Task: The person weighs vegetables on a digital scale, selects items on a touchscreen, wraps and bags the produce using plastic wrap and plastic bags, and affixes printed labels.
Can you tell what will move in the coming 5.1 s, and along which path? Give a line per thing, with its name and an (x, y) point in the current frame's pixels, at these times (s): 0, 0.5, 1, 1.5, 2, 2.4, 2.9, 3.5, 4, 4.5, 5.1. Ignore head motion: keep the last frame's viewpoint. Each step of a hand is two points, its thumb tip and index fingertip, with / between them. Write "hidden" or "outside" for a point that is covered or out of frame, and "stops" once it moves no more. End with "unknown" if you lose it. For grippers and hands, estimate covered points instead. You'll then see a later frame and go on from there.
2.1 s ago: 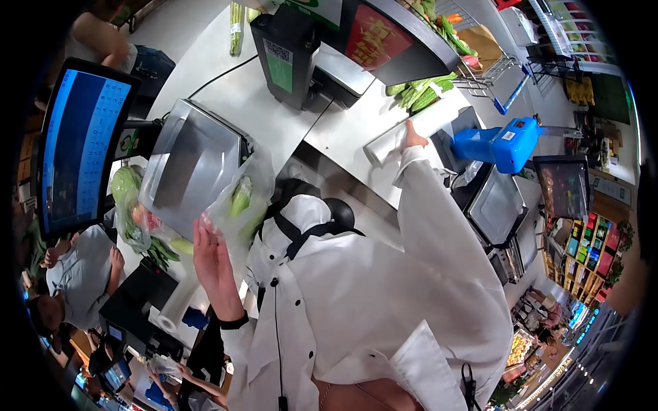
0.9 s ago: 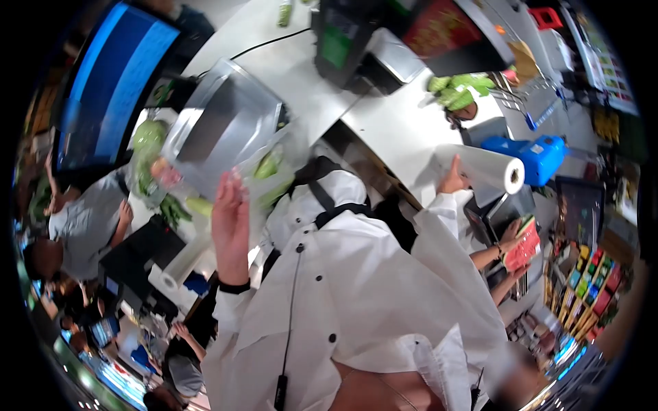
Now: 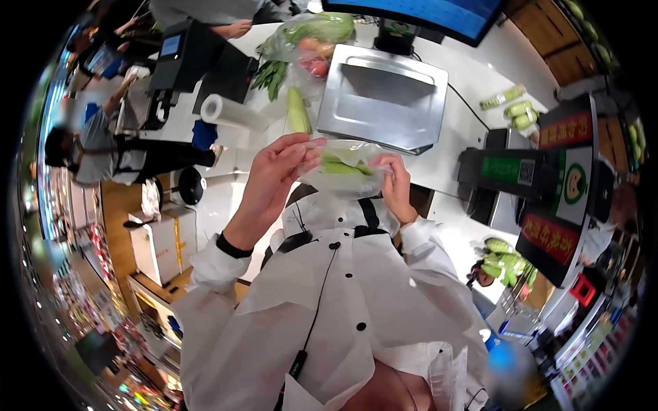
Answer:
clear bag of green vegetables: (344, 167) (325, 171) (281, 143) (251, 132) (260, 149) (288, 108) (297, 138) (313, 132) (331, 107) (300, 103) (288, 94)
white printed label: hidden hidden hidden hidden hidden hidden (428, 156) (422, 153) (373, 122) (329, 150) (309, 142)
left hand: (300, 146)/(309, 136) (312, 123)/(323, 119) (305, 167)/(316, 135) (257, 111)/(269, 114) (233, 118)/(266, 95) (165, 101)/(198, 109) (201, 113)/(211, 139) (226, 98)/(234, 121) (239, 83)/(252, 95) (211, 70)/(225, 78) (193, 73)/(211, 80)
right hand: (384, 170)/(377, 165) (327, 159)/(328, 157) (269, 109)/(281, 143) (303, 180)/(339, 118) (293, 114)/(298, 90) (351, 159)/(355, 140) (422, 159)/(433, 153) (427, 160)/(430, 159) (376, 130)/(392, 122) (327, 161)/(335, 150) (298, 149)/(316, 117)

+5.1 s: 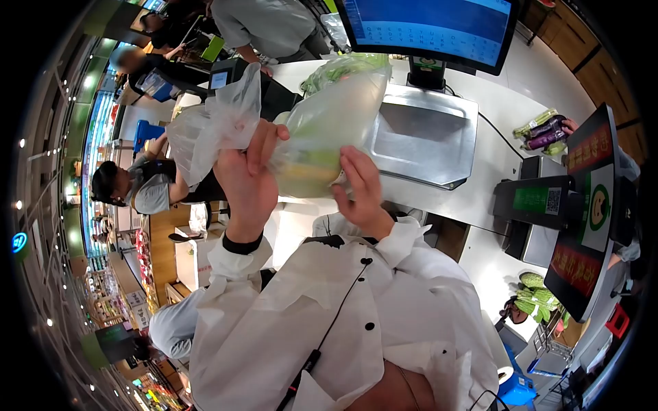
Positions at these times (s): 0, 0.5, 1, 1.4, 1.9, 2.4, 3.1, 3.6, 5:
clear bag of green vegetables: (317, 139) (260, 181) (201, 223) (135, 189) (148, 156) (142, 148) (152, 148) (171, 150) (189, 127)
slim roll of plastic bags: (260, 149) (260, 149) (260, 149) (270, 140) (290, 125) stops
white printed label: (339, 179) (281, 210) (238, 235) hidden hidden hidden hidden hidden hidden
left hand: (237, 121)/(251, 129) (214, 187)/(226, 185) (180, 229)/(184, 224) (197, 198)/(202, 195) (220, 171)/(228, 167) (228, 184)/(234, 169) (218, 185)/(223, 170) (219, 163)/(224, 153) (222, 155)/(224, 141)
right hand: (331, 185)/(344, 157) (298, 207)/(303, 165) (285, 174)/(292, 140) (272, 151)/(284, 130) (289, 140)/(302, 119) (232, 184)/(236, 155) (247, 203)/(265, 163) (231, 165)/(233, 165) (239, 156)/(236, 151)

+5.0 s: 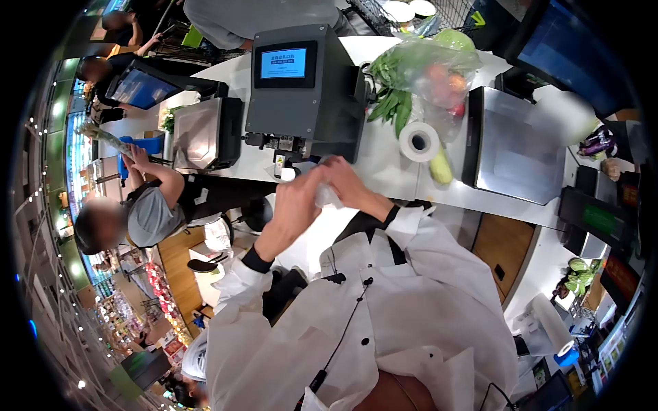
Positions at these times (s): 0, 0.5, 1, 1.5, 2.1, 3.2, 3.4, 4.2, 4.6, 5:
clear bag of green vegetables: (327, 193) (463, 268) (615, 169) (595, 154) (585, 181) (582, 263) (582, 263) hidden hidden hidden
slim roll of plastic bags: (417, 145) (417, 145) (414, 137) (455, 179) (442, 201) (411, 194) (404, 191) (353, 171) (377, 150) (366, 165)
clear plastic bag: hidden hidden hidden hidden hidden hidden (442, 171) (567, 228) (529, 251) (522, 238)
left hand: (315, 195)/(323, 175) (399, 180)/(382, 145) (431, 151)/(413, 132) (447, 170)/(433, 148) (399, 168)/(430, 155) (377, 150)/(412, 150) (384, 161)/(411, 163) (363, 173)/(363, 154) (398, 164)/(374, 145) (390, 179)/(376, 168)
right hand: (324, 184)/(318, 178) (505, 256)/(500, 249) (619, 171)/(618, 168) (601, 158)/(600, 153) (566, 197)/(571, 189) (434, 175)/(437, 179) (471, 168)/(464, 177) (584, 284)/(585, 275) (543, 255)/(537, 256) (501, 230)/(501, 234)

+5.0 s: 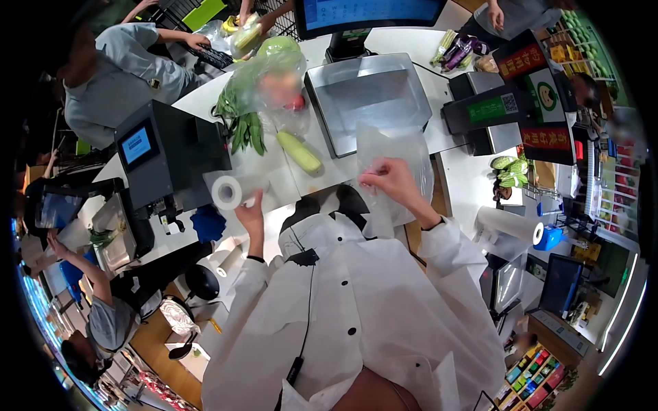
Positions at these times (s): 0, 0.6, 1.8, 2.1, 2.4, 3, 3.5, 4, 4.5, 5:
clear plastic bag: (391, 170) (378, 161) (409, 171) (371, 173) (332, 161) (329, 141) (310, 239) (284, 215) (313, 198) (335, 188)
pale green ear of corn: (298, 151) (298, 151) (298, 151) (298, 151) (298, 151) (297, 151) (295, 150) (292, 154) (375, 89) (383, 96)
left hand: (260, 192)/(247, 189) (351, 174)/(349, 179) (392, 194)/(385, 189) (300, 167)/(297, 167) (301, 205)/(299, 203) (307, 214)/(303, 204) (301, 282)/(301, 280) (289, 258)/(287, 260) (299, 221)/(293, 226) (310, 205)/(310, 210)
right hand: (364, 176)/(368, 179) (360, 180)/(356, 182) (382, 196)/(385, 185) (394, 118)/(392, 113) (384, 172)/(385, 166) (380, 180)/(382, 176) (307, 169)/(309, 155) (300, 170)/(307, 154) (379, 105)/(390, 91) (414, 113)/(424, 98)

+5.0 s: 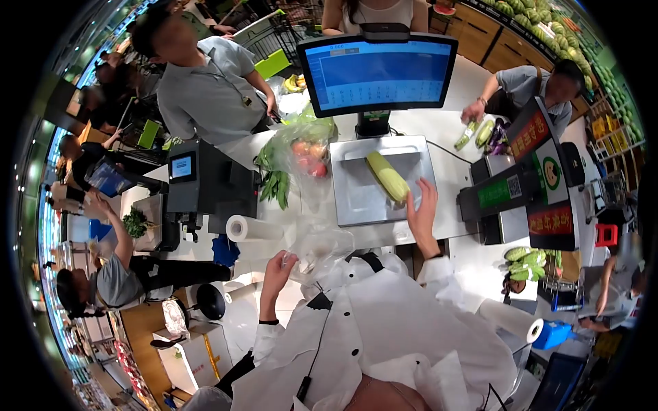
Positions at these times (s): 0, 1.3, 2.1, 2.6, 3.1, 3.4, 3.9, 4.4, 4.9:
clear plastic bag: (321, 250) (306, 232) (311, 243) (313, 246) (311, 242) (311, 237) (311, 236) (316, 223) (306, 230)
pale green ear of corn: (388, 177) (388, 177) (388, 177) (388, 177) (388, 177) (388, 177) (382, 170) (381, 181) (317, 217)
left hand: (295, 257)/(295, 261) (268, 229)/(273, 231) (275, 232)/(275, 235) (274, 240)/(276, 244) (273, 237)/(274, 241) (271, 230)/(272, 235) (274, 225)/(272, 228) (287, 216)/(284, 218) (333, 239)/(332, 236)
right hand: (407, 195)/(418, 180) (324, 207)/(328, 198) (409, 184)/(411, 179) (375, 124)/(380, 115) (398, 151)/(401, 145) (425, 197)/(426, 192) (383, 182)/(398, 168) (384, 198)/(388, 182) (315, 212)/(312, 219)

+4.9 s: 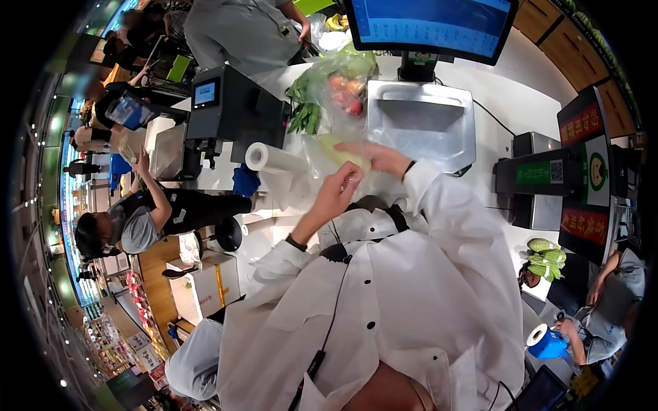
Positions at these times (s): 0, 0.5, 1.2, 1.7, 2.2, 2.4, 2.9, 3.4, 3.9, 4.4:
clear plastic bag: (329, 164) (323, 175) (355, 162) (360, 156) (352, 143) (335, 134) (308, 112) (275, 89) (288, 109) (295, 111)
pale green ear of corn: (344, 154) (321, 172) (370, 164) (381, 165) (365, 148) (355, 140) (319, 157) (299, 137) (309, 124) (324, 129)
white printed label: hidden hidden hidden (468, 172) (457, 150) (395, 85) (346, 41) outside (328, 157) (329, 155)
left hand: (358, 178)/(357, 175) (294, 153)/(289, 147) (302, 144)/(304, 145) (310, 136)/(311, 138) (295, 121)/(297, 120) (268, 102)/(273, 96) (285, 119)/(241, 72) (299, 93)/(315, 82) (273, 80)/(302, 79) (274, 91)/(293, 102)
right hand: (343, 148)/(338, 155) (328, 183)/(331, 175) (464, 179)/(471, 172) (467, 176)/(471, 172) (413, 189)/(455, 156) (348, 151)/(374, 100) (327, 69)/(312, 63) (269, 57)/(290, 23) (328, 161)/(336, 151) (321, 141)/(353, 96)

